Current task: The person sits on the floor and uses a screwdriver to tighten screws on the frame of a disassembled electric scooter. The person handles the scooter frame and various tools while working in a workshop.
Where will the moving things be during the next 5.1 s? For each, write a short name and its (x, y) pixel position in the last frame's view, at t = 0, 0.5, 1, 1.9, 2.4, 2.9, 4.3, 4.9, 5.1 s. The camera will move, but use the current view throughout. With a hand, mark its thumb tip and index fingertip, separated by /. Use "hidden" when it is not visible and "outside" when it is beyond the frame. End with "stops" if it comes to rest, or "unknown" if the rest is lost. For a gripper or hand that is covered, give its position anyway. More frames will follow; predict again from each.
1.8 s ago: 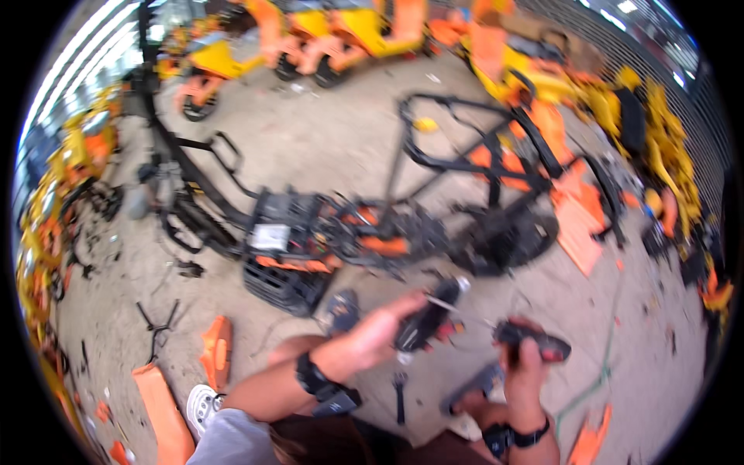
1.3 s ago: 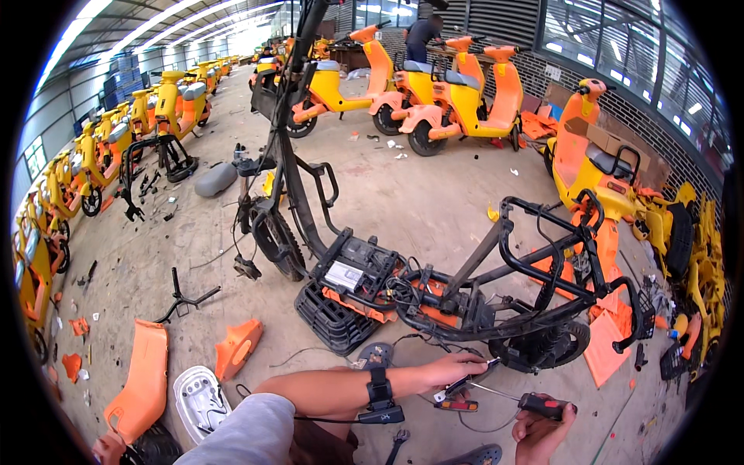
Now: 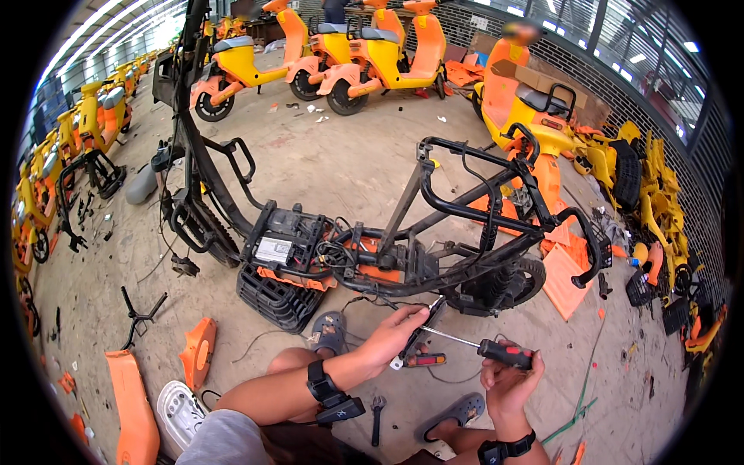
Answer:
black and red screwdriver: (489, 349) (491, 351) (483, 353) (521, 325) (535, 281) (528, 288) (496, 358) (490, 350) (486, 348)
left hand: (425, 309)/(429, 313) (412, 303)/(424, 310) (411, 305)/(421, 309) (403, 300)/(418, 310) (413, 306)/(423, 316) (409, 302)/(420, 313) (415, 298)/(432, 306) stops
right hand: (543, 351)/(503, 343) (548, 355)/(505, 344) (539, 356)/(498, 345) (536, 356)/(533, 325) (526, 317)/(530, 298) (517, 313)/(520, 296) (554, 359)/(538, 341) (547, 357)/(535, 341) (539, 355)/(531, 337)

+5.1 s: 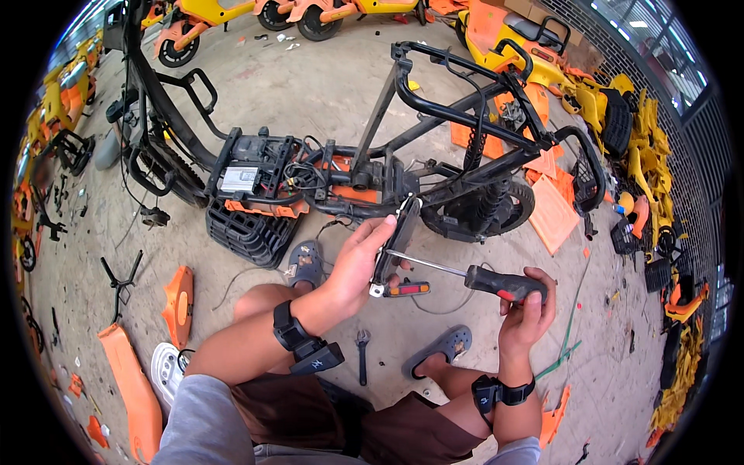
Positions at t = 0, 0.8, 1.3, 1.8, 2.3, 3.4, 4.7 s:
black and red screwdriver: (478, 278) (465, 271) (467, 274) (466, 273) (468, 270) (469, 272) (462, 268)
right hand: (539, 290)/(528, 268) (519, 271)/(506, 267) (523, 271)/(507, 269) (521, 272)/(506, 268) (519, 278)/(522, 249) (520, 273)/(530, 250) (520, 273)/(520, 251)

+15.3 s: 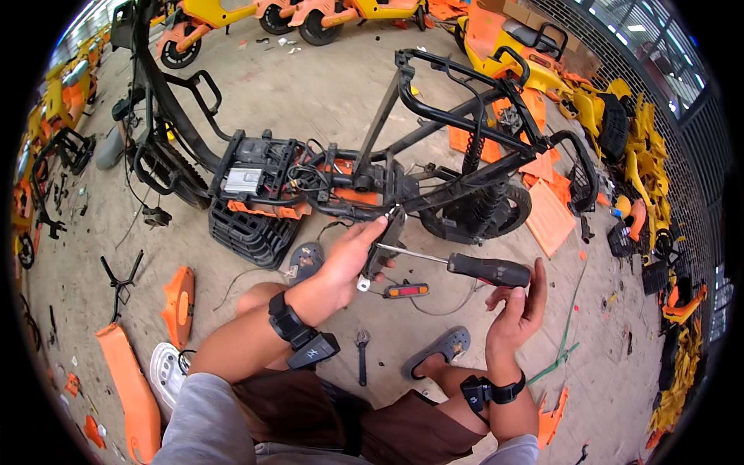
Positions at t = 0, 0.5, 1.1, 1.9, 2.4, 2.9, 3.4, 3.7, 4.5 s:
right hand: (522, 288)/(533, 259) (520, 287)/(527, 259) (521, 285)/(530, 256) (515, 289)/(531, 256) (509, 286)/(525, 257) (504, 296)/(527, 263) (505, 295)/(523, 264) (508, 290)/(523, 264) (502, 294)/(528, 259)

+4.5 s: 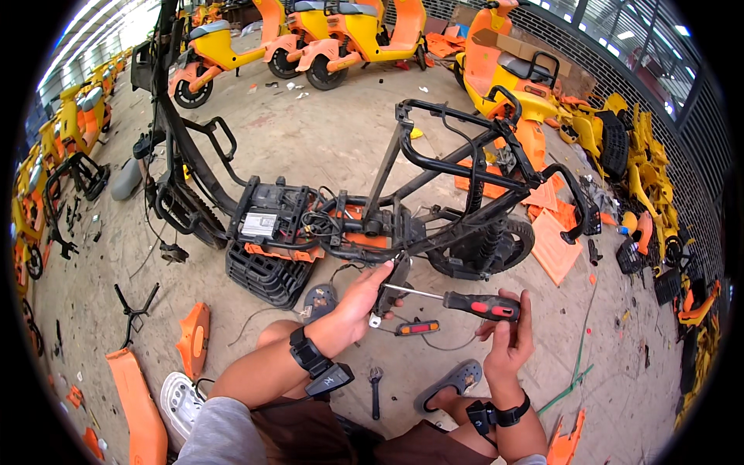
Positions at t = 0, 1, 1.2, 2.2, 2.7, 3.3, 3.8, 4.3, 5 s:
right hand: (501, 322)/(524, 288) (503, 310)/(514, 291) (504, 311)/(518, 285) (497, 315)/(506, 293) (500, 312)/(508, 292) unknown

